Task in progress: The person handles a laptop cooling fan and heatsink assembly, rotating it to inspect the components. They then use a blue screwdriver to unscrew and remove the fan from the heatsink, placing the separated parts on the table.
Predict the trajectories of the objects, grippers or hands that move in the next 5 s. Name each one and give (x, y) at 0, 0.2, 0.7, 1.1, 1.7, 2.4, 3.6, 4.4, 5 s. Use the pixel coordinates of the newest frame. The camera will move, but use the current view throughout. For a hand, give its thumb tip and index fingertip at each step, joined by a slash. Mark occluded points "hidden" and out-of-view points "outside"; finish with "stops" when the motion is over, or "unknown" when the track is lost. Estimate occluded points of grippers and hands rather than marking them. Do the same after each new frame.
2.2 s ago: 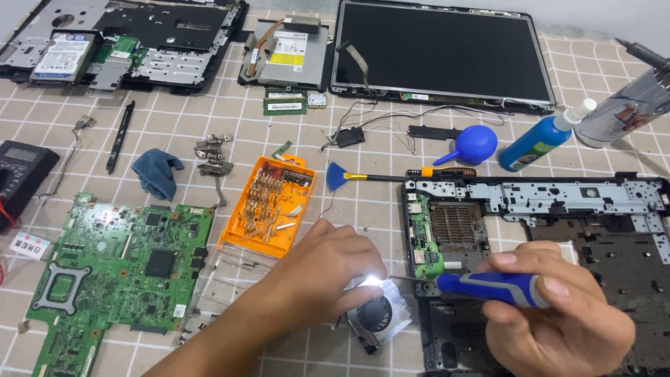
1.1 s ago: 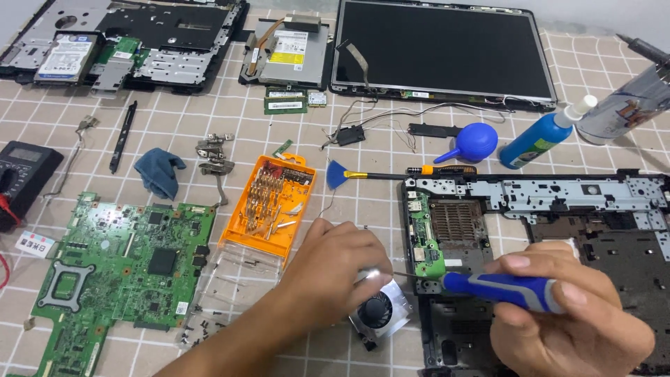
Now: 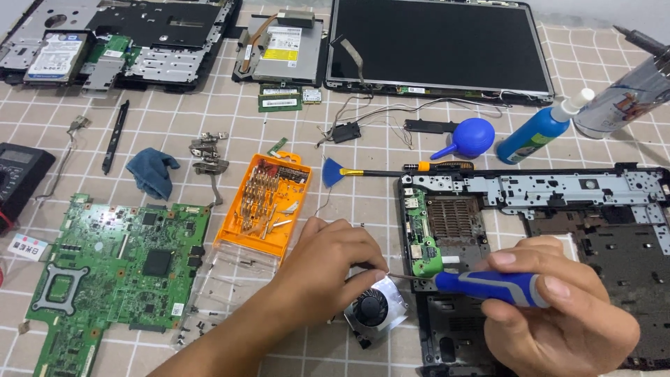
blue and gray screwdriver: (466, 284) (464, 284) (455, 284) (445, 285) (423, 287) (414, 263) (418, 255) (421, 257) (433, 259)
left hand: (384, 274)/(383, 276) (384, 274)/(383, 275) (385, 275)/(382, 276) (378, 283)/(388, 278) (378, 288)/(386, 280) (377, 285)/(388, 260) (378, 284)/(388, 253) (378, 284)/(387, 273) (379, 284)/(388, 275)
right hand: (492, 301)/(556, 276) (493, 300)/(552, 278) (487, 315)/(526, 279) (488, 314)/(511, 276) (437, 282)/(468, 263) (471, 284)/(465, 242) (462, 286)/(473, 240) (458, 263)/(473, 242) (451, 267)/(488, 244)

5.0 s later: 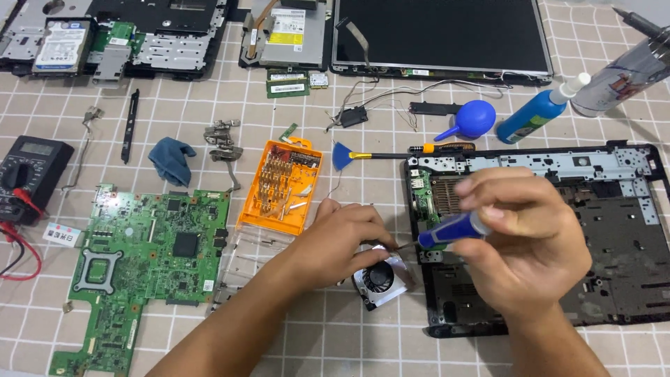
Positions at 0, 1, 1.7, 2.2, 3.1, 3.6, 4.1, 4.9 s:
blue and gray screwdriver: (440, 235) (441, 234) (438, 232) (434, 233) (433, 241) (435, 238) (520, 201) (460, 228)
right hand: (455, 240)/(487, 221) (449, 236)/(486, 227) (454, 238)/(480, 225) (446, 239)/(466, 229) (434, 251)/(469, 237) (445, 245)/(473, 234) (581, 189)/(618, 186) (495, 233)/(529, 211)

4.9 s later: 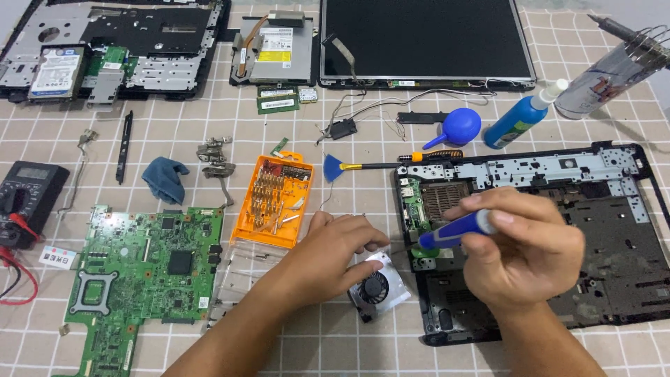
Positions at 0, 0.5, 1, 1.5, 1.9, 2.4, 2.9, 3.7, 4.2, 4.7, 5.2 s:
laptop cooling fan: (375, 288) (381, 273) (344, 204) (337, 209) (324, 193) (314, 184) (316, 184) (314, 182) (311, 183) (315, 181) (319, 185)
blue and gray screwdriver: (442, 237) (510, 218) (436, 207) (440, 190) (403, 218) (400, 221) (400, 221) (396, 222) (391, 221) (395, 226) (399, 231)
left hand: (383, 271)/(388, 247) (389, 281)/(379, 249) (333, 199)/(337, 183) (321, 190)/(336, 176) (316, 190)/(323, 164) (316, 191)/(316, 159) (319, 193)/(319, 161) (317, 191)/(316, 160) (316, 191)/(315, 161) (323, 198)/(318, 168) (326, 200)/(321, 169)
right hand: (475, 241)/(506, 218) (580, 224)/(613, 204) (466, 224)/(513, 211) (433, 207)/(460, 208) (401, 227)/(407, 212) (398, 227)/(406, 217) (398, 226)/(407, 217) (395, 230)/(403, 218) (391, 231)/(394, 225) (395, 236)/(394, 224) (395, 241)/(398, 240)

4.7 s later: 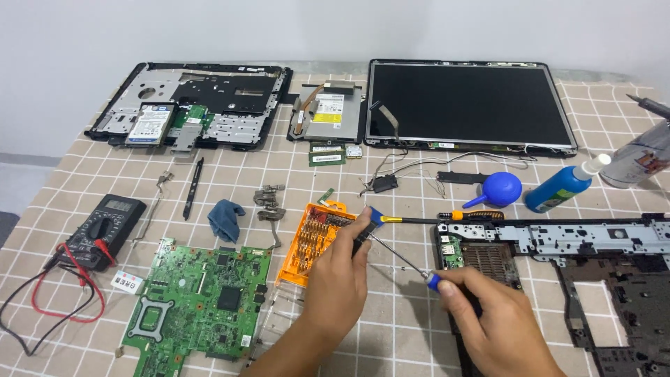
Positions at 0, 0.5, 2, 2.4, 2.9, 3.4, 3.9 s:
laptop cooling fan: (363, 232) (367, 237) (372, 241) (370, 242) (371, 241) (372, 242) (375, 245)
blue and gray screwdriver: (438, 283) (440, 288) (444, 287) (443, 290) (443, 287) (445, 289) (443, 297)
left hand: (369, 249)/(367, 221) (372, 251)/(369, 222) (375, 256)/(378, 227) (375, 255)/(375, 226) (375, 256)/(377, 227) (374, 255)/(376, 227) (379, 258)/(381, 228)
right hand: (438, 293)/(436, 280) (437, 297)/(439, 297) (450, 288)/(459, 314) (434, 300)/(456, 303) (443, 291)/(443, 299) (438, 297)/(448, 300) (439, 291)/(448, 316)

